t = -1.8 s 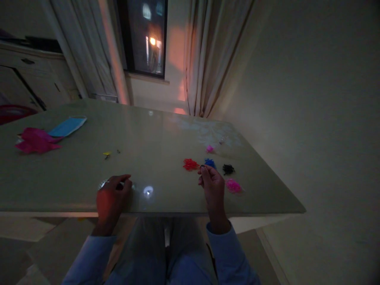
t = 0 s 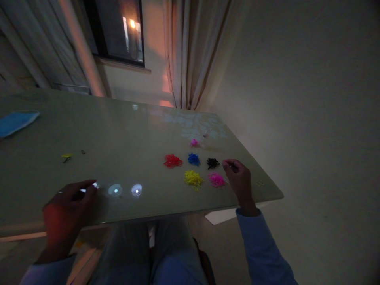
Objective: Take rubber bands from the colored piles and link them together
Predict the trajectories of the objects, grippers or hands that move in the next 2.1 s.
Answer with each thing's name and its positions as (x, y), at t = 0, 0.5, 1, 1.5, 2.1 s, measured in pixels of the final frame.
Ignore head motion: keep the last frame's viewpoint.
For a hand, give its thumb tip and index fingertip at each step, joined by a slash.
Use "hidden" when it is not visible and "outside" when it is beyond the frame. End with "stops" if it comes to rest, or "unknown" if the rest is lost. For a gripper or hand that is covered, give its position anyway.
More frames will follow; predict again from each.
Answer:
black rubber band: (66, 161) (66, 161) (66, 161) (82, 163) (108, 166)
left hand: (94, 186)/(94, 184) (93, 186)/(97, 182) (87, 171)/(93, 168) (60, 161)/(67, 164) (108, 166)/(112, 173)
right hand: (224, 163)/(222, 163) (150, 186)/(147, 187) (152, 183)/(154, 184) (151, 184)/(153, 184) (152, 185)/(151, 186)

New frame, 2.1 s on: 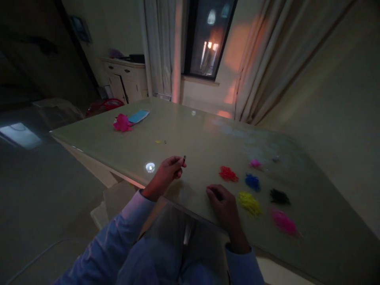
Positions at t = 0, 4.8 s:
left hand: (186, 159)/(184, 165) (269, 178)/(272, 177)

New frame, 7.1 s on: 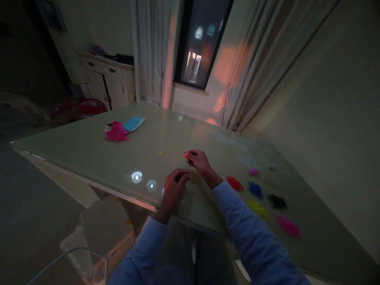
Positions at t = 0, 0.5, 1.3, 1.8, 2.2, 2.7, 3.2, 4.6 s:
black rubber band: (185, 153) hidden hidden hidden (293, 205) (287, 205) hidden hidden
right hand: (184, 154)/(184, 156) (218, 174)/(215, 171) (235, 186)/(231, 184) (266, 200)/(261, 197) (296, 207)/(291, 204) (291, 209)/(285, 204) (288, 210)/(281, 205) (220, 201)/(214, 200)

